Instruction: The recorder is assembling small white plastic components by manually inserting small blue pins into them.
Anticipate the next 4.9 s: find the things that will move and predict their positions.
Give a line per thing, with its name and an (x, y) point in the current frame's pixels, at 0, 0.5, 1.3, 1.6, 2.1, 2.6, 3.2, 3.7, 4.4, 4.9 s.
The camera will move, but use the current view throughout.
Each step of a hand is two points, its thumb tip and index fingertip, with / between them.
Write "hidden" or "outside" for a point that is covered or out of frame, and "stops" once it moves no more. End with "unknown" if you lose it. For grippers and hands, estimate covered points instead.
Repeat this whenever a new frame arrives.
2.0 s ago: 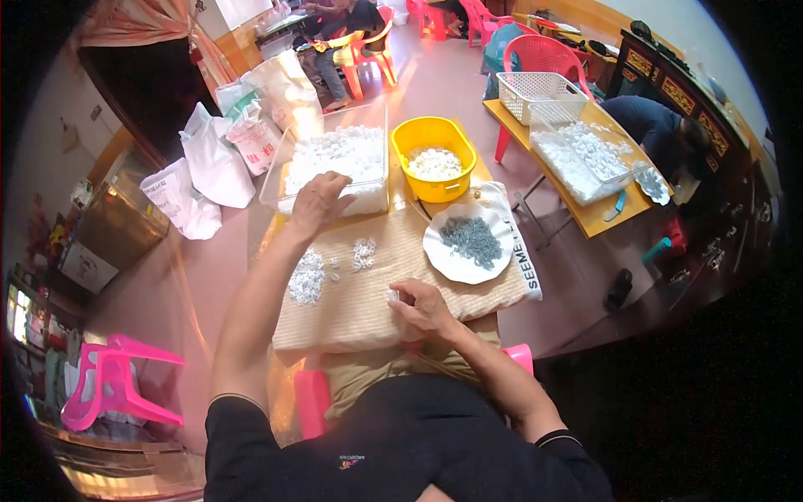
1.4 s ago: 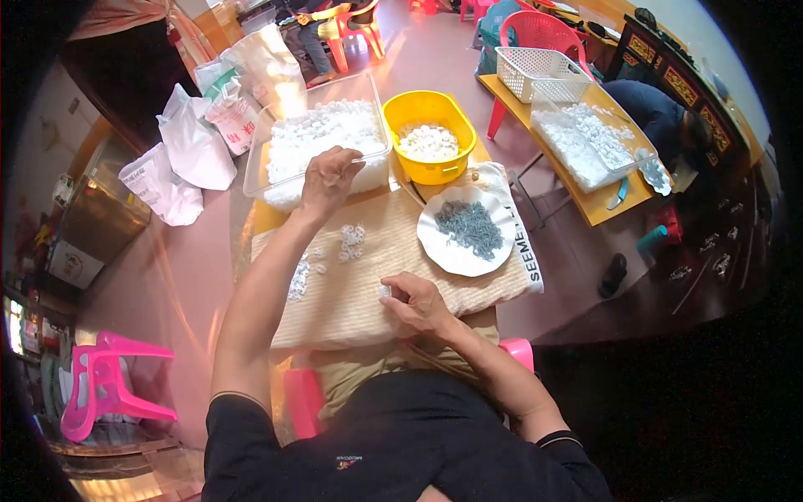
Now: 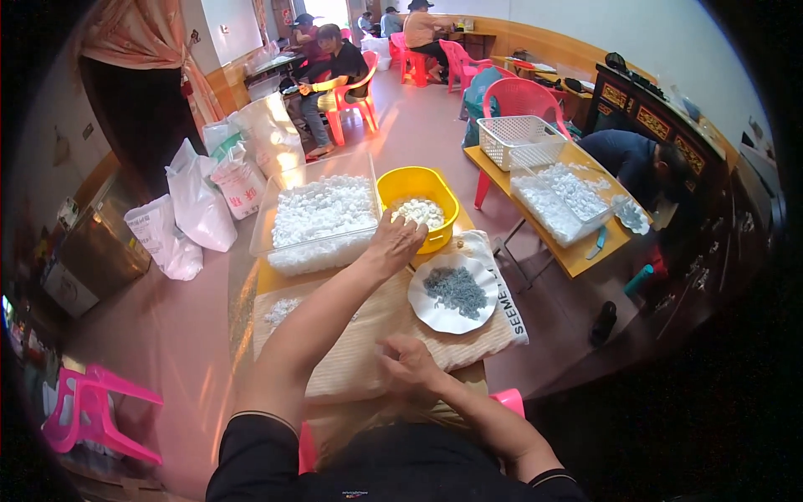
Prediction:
small white assembled plastic component: hidden hidden hidden hidden hidden (376, 355) (377, 361) (378, 363) (393, 327) (413, 279)
left hand: (418, 240)/(417, 233) (410, 239)/(404, 237) (403, 300)/(400, 286) (382, 332)/(377, 320) (374, 349)/(375, 339) (368, 352)/(372, 347) (368, 360)/(368, 362) (369, 362)/(370, 364) (369, 356)/(373, 356) (374, 361)/(376, 360)
right hand: (382, 356)/(380, 343) (381, 355)/(379, 342) (385, 353)/(381, 338) (384, 350)/(381, 337) (380, 360)/(374, 343) (377, 362)/(370, 346) (376, 369)/(370, 356) (377, 371)/(370, 357) (393, 334)/(393, 319) (409, 290)/(412, 271)

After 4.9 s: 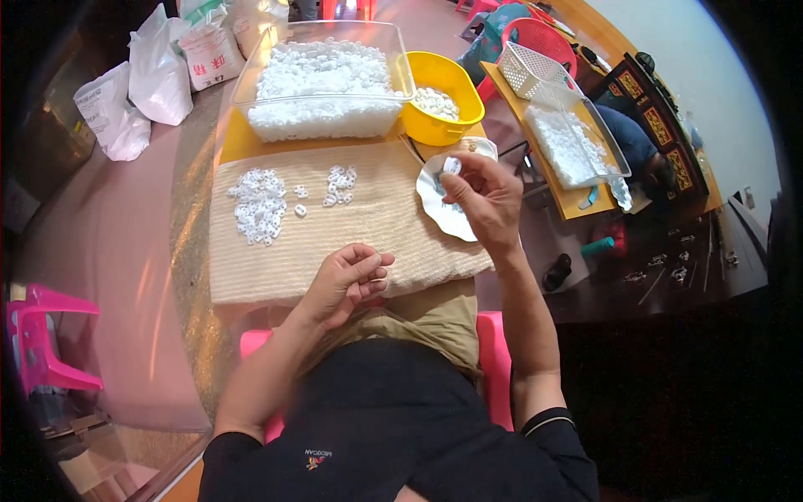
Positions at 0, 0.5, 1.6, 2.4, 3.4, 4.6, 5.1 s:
small white assembled plastic component: (452, 166) (440, 203) hidden hidden hidden hidden hidden
small white plastic base piece: hidden hidden hidden (348, 198) (356, 243) (374, 256) (380, 259)
left hand: (374, 257)/(374, 256) (376, 260)/(378, 259) (377, 264)/(377, 261) (383, 266)/(384, 263) (350, 242)/(354, 239) (368, 255)/(369, 255) (374, 261)/(373, 261)
right hand: (446, 177)/(451, 157) (436, 214)/(440, 198) (437, 131)/(439, 119) (356, 201)/(355, 197) (363, 241)/(355, 232) (451, 202)/(450, 195) (451, 198)/(446, 194)

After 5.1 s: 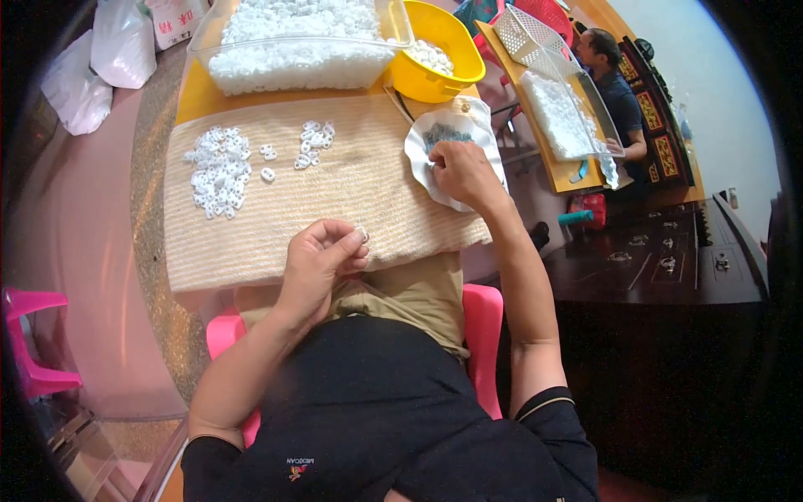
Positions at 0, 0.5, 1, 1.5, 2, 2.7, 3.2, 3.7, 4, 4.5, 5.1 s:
small white plastic base piece: (363, 233) (364, 235) (366, 234) (366, 235) (368, 235) (367, 238) (368, 238) (369, 240) (366, 238) (366, 232) (344, 214)
tiny blue pin: hidden (438, 151) (410, 181) (371, 234) (371, 235) (371, 237) (373, 236) (373, 237) (370, 235) hidden hidden
left hand: (356, 235)/(355, 235) (360, 237)/(359, 236) (360, 236)/(363, 227) (358, 236)/(363, 229) (360, 236)/(364, 231) (361, 237)/(365, 233) (363, 237)/(366, 233) (364, 238)/(369, 234) (363, 238)/(367, 233) (364, 238)/(365, 231) (336, 223)/(337, 213)
right hand: (442, 163)/(436, 158) (449, 155)/(444, 148) (416, 186)/(411, 181) (377, 236)/(373, 233) (379, 236)/(374, 232) (376, 239)/(372, 236) (378, 237)/(374, 236) (378, 235)/(373, 242) (376, 235)/(372, 243) (375, 232)/(372, 242) (346, 192)/(344, 190)

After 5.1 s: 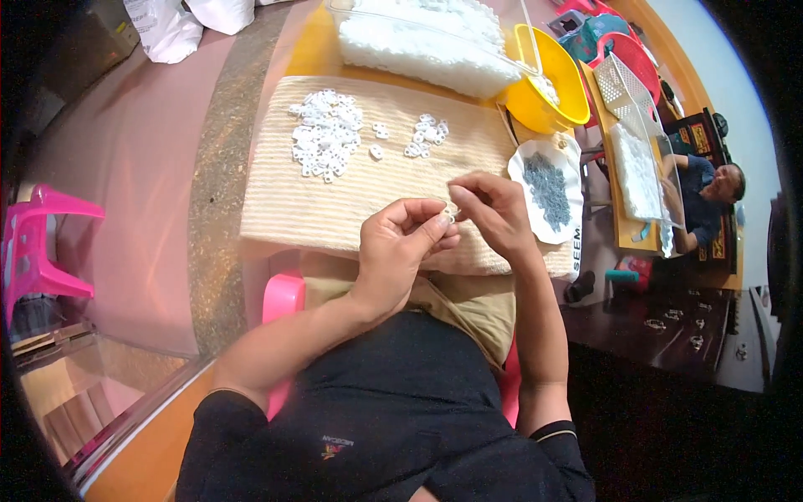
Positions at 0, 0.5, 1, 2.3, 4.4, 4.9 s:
white oval two-hole plastic cap: (376, 152) (373, 154) (417, 162) (453, 208) (447, 214) (447, 214)
left hand: (441, 219)/(442, 209) (446, 223)/(447, 211) (431, 209)/(431, 196) (429, 216)/(432, 210) (431, 219)/(431, 213) (436, 220)/(437, 214)
right hand: (452, 192)/(448, 190) (386, 157)/(386, 154) (421, 172)/(417, 159) (453, 222)/(447, 200) (450, 230)/(444, 206) (449, 232)/(442, 209)

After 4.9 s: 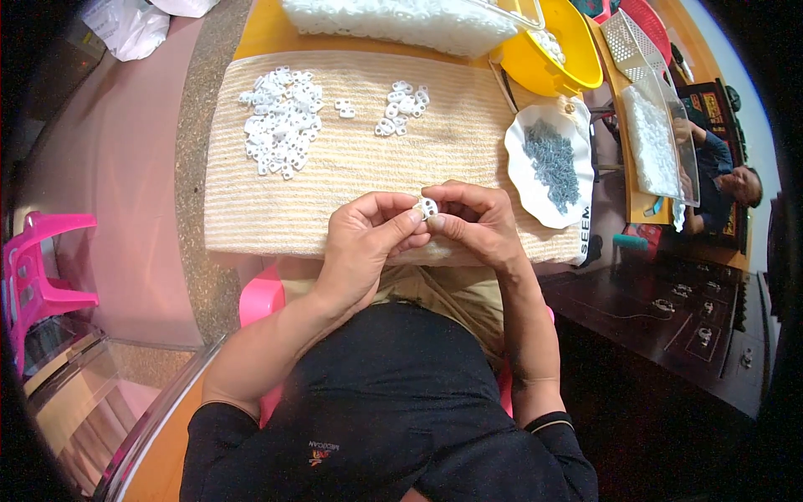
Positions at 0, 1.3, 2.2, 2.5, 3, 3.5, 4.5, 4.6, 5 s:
small white plastic base piece: (423, 211) (432, 217) (432, 224) (438, 227) hidden hidden hidden hidden hidden
white oval two-hole plastic cap: (428, 207) (434, 215) (432, 220) (439, 223) hidden hidden hidden hidden hidden
left hand: (415, 213)/(418, 204) (421, 215)/(420, 208) (426, 221)/(420, 220) (429, 227)/(428, 223) (432, 227)/(438, 221) (435, 220)/(436, 215) (419, 201)/(419, 198) stops
right hand: (434, 223)/(425, 196) (437, 230)/(427, 201) (435, 241)/(425, 214) (442, 241)/(430, 219) (548, 159)/(550, 146) (488, 91)/(487, 79) (374, 123)/(374, 111) (364, 118)/(365, 107) (374, 116)/(373, 112)

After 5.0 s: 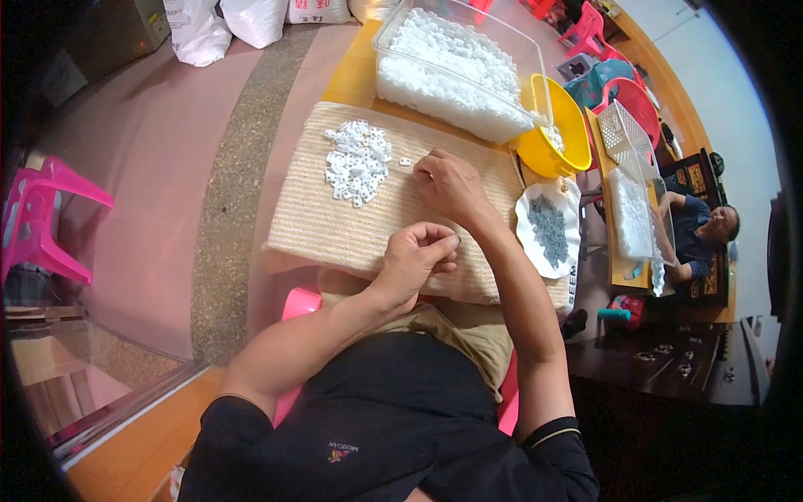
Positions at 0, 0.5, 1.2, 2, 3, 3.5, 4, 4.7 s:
small white plastic base piece: (415, 173) (414, 183) (414, 183) (419, 183) (436, 229) (449, 243) (454, 252) hidden
left hand: (454, 238)/(453, 237) (454, 241)/(452, 239) (454, 240)/(452, 238) (450, 237)/(447, 233) (433, 228)/(437, 222) (446, 240)/(448, 232) (452, 249)/(452, 244) unknown
right hand: (424, 176)/(422, 173) (456, 176)/(456, 166) (458, 184)/(459, 179) (431, 185)/(428, 182) (445, 239)/(448, 232) (533, 237)/(536, 224) (538, 230)/(535, 220) (539, 232)/(536, 225)

